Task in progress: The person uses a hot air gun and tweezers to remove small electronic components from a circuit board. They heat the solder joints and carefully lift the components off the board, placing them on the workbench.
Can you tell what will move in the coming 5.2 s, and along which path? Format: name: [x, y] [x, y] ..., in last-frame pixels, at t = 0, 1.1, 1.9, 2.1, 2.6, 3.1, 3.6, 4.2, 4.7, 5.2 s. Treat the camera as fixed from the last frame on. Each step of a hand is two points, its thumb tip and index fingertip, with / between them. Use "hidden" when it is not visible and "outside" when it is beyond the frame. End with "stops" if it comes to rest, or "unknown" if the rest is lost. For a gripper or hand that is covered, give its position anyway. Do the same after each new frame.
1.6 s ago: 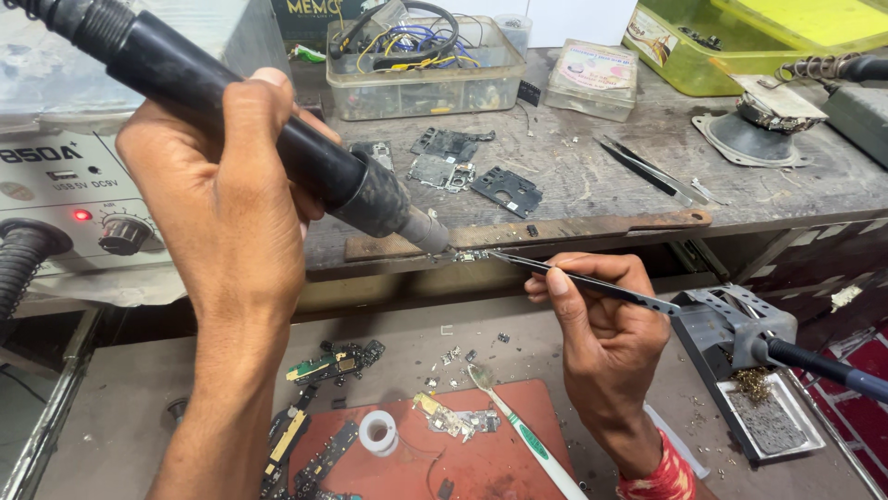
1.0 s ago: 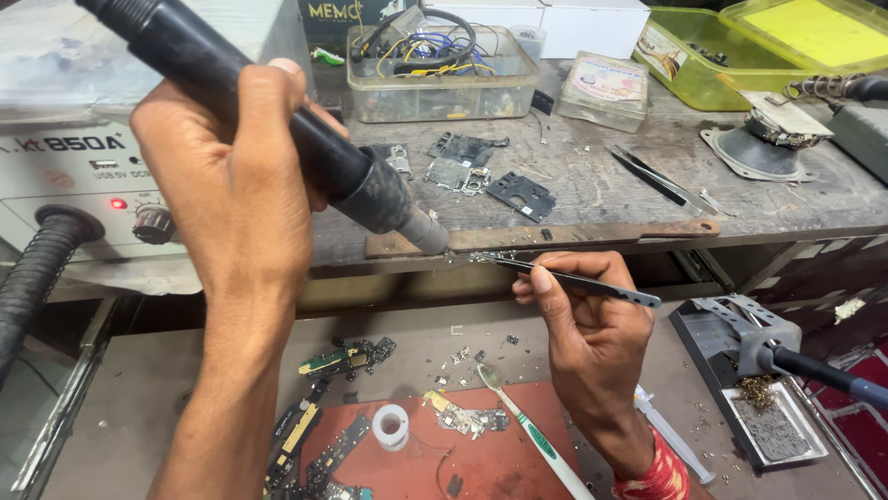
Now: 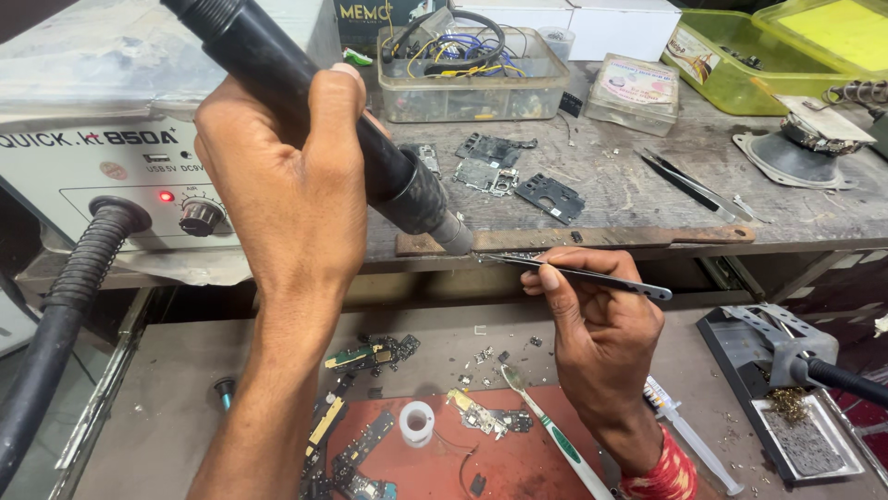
black metal tweezers: [574, 274] [570, 280] [571, 280] [572, 280] [570, 283] [567, 287] [559, 298] [527, 331] stops
right hand: [546, 272]/[554, 258] [537, 277]/[545, 264] [538, 279]/[546, 266] [536, 279]/[547, 264] [536, 282]/[548, 266] [536, 285]/[547, 271] [527, 290]/[542, 280] [499, 309]/[524, 308] stops

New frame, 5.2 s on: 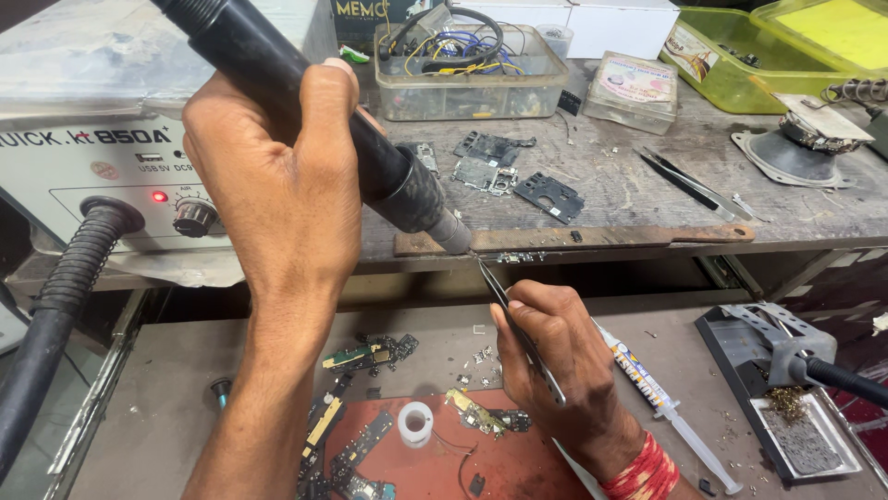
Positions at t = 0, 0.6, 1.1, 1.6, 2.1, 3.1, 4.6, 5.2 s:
black hot air gun: [365, 153] [370, 157] [379, 158] [381, 158] [382, 158] [379, 158] [365, 154] [366, 161]
black metal tweezers: [522, 332] [517, 334] [516, 334] [518, 334] [518, 334] [518, 334] [525, 344] [569, 317]
left hand: [328, 66]/[346, 111] [334, 70]/[342, 111] [345, 73]/[351, 113] [348, 73]/[356, 115] [348, 75]/[353, 116] [343, 71]/[352, 112] [330, 66]/[343, 106] [328, 69]/[342, 113]
right hand: [494, 311]/[517, 307] [489, 315]/[511, 312] [490, 315]/[511, 313] [491, 314]/[512, 313] [491, 315]/[512, 313] [491, 314]/[512, 313] [497, 320]/[520, 317] [536, 296]/[563, 285]

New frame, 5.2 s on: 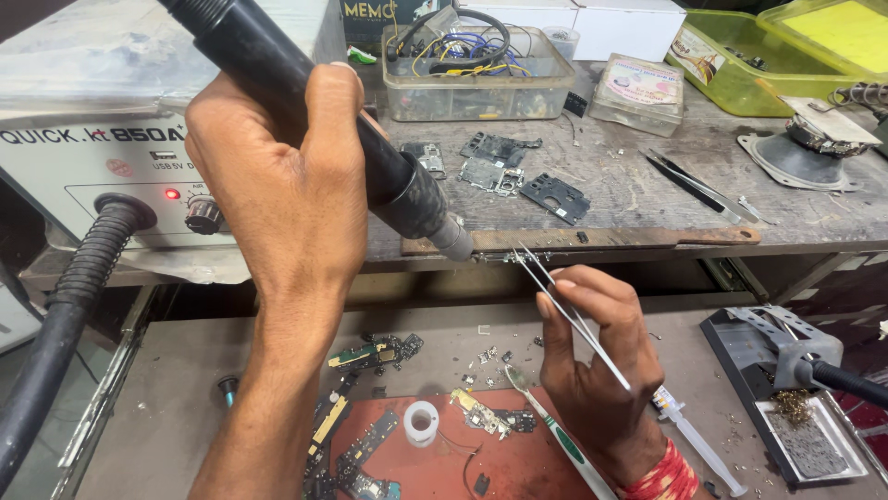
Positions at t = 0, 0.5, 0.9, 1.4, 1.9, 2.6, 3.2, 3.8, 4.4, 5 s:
black metal tweezers: [573, 317] [622, 286] [632, 266] [680, 259] [658, 258] [659, 255] [638, 266] [634, 265] [634, 263] [618, 257]
right hand: [540, 295]/[567, 284] [587, 269]/[605, 258] [606, 255]/[632, 242] [654, 253]/[655, 239] [626, 248]/[651, 233] [631, 251]/[648, 238] [602, 262]/[619, 250] [600, 261]/[613, 250] [602, 260]/[615, 249] [596, 258]/[610, 243]

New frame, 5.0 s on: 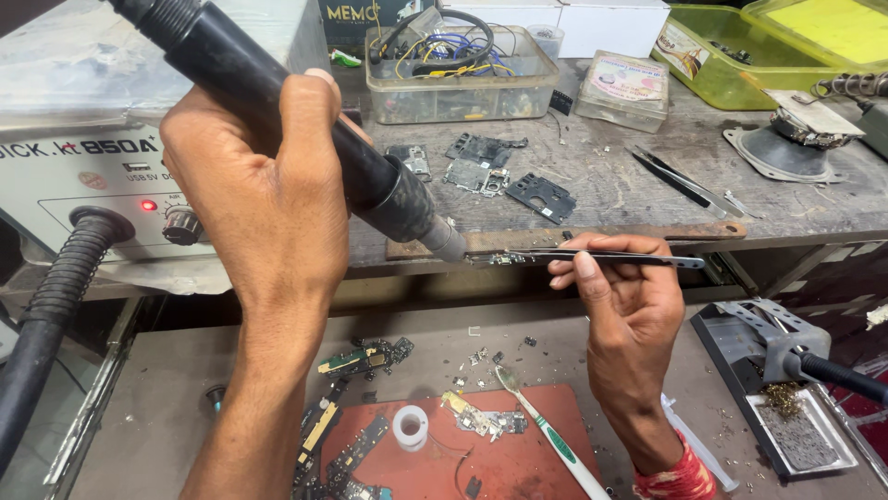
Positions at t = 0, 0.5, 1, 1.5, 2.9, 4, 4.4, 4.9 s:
black hot air gun: [351, 164] [352, 164] [354, 164] [352, 162] [386, 172] [383, 170] [378, 168] [365, 165]
black metal tweezers: [605, 257] [592, 253] stops
left hand: [311, 75]/[331, 124] [313, 74]/[335, 122] [314, 72]/[336, 126] [314, 72]/[334, 122] [352, 88]/[358, 122] [348, 87]/[354, 121] [341, 82]/[348, 121] [323, 80]/[339, 121]

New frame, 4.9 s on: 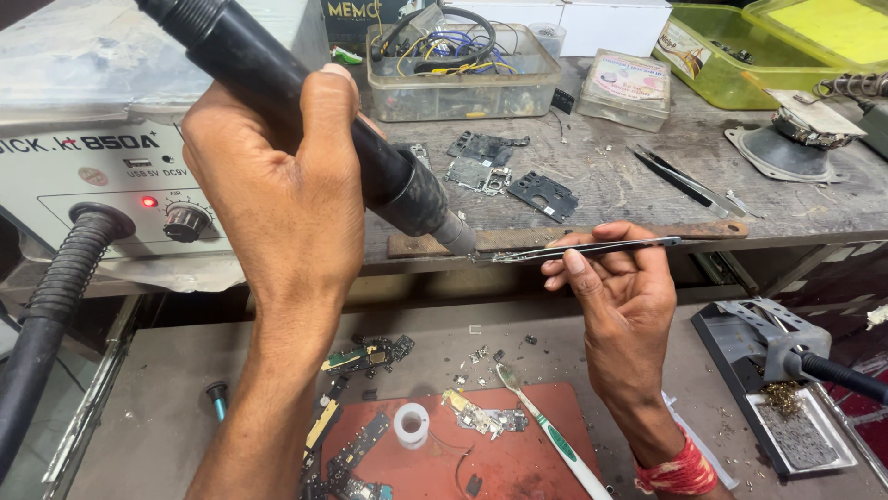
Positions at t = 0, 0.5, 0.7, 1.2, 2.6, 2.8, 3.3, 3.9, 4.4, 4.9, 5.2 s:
black hot air gun: [369, 161] [371, 161] [372, 162] [375, 161] [391, 163] [392, 163] [394, 164] [400, 169] stops
black metal tweezers: [587, 249] [588, 248] [587, 246] [583, 238] stops
left hand: [327, 76]/[343, 118] [330, 76]/[344, 122] [332, 77]/[342, 121] [336, 74]/[346, 121] [355, 76]/[359, 117] [356, 77]/[358, 117] [360, 75]/[361, 113] [368, 81]/[370, 114] stops
right hand: [574, 256]/[595, 232] [575, 255]/[593, 227] [575, 255]/[592, 218] [572, 248]/[594, 194] [568, 242]/[583, 218] stops

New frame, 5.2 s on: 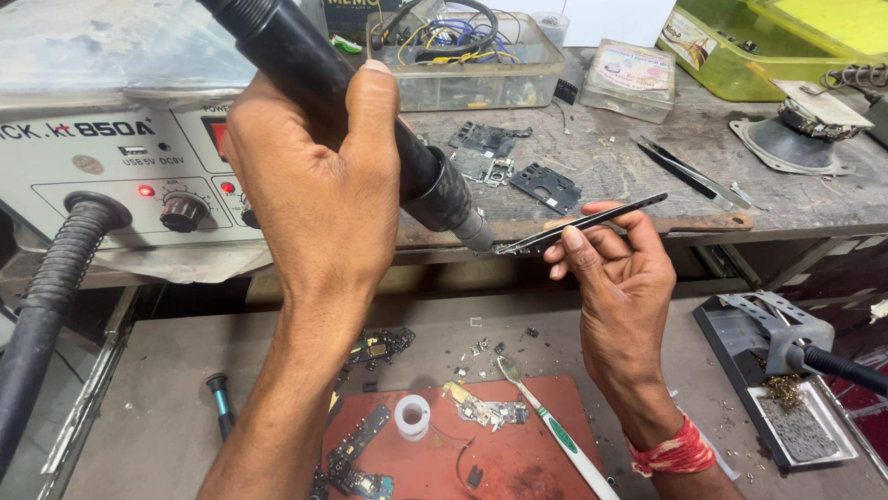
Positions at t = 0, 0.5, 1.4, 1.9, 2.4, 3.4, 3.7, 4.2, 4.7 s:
black hot air gun: [407, 158] [411, 160] [411, 160] [407, 159] [405, 156] [397, 153] [388, 149] [339, 137] [332, 136]
left hand: [371, 65]/[375, 99] [379, 69]/[382, 108] [379, 70]/[384, 106] [374, 66]/[375, 99] [371, 65]/[376, 101] [363, 62]/[364, 103] [352, 58]/[354, 101] [289, 60]/[313, 106] [275, 54]/[300, 118]

